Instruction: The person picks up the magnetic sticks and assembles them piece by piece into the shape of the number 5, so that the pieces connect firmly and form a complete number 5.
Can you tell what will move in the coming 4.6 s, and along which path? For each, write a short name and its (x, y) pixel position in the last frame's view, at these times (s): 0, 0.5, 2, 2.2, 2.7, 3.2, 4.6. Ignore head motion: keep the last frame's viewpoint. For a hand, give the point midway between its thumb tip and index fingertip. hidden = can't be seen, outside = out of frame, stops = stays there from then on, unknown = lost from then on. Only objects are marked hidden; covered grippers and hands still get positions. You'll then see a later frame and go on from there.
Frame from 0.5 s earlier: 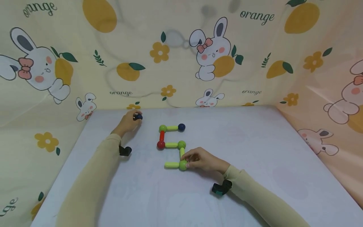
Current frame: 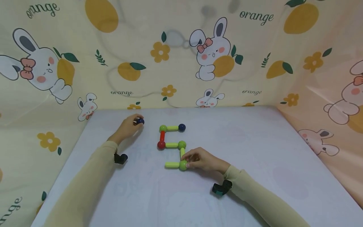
dark blue magnetic ball: (140, 121) (140, 127) (152, 147) (154, 150) (157, 154) (158, 160) (161, 163)
left hand: (146, 121) (147, 126) (158, 148) (160, 150) (163, 155) (164, 161) (167, 164)

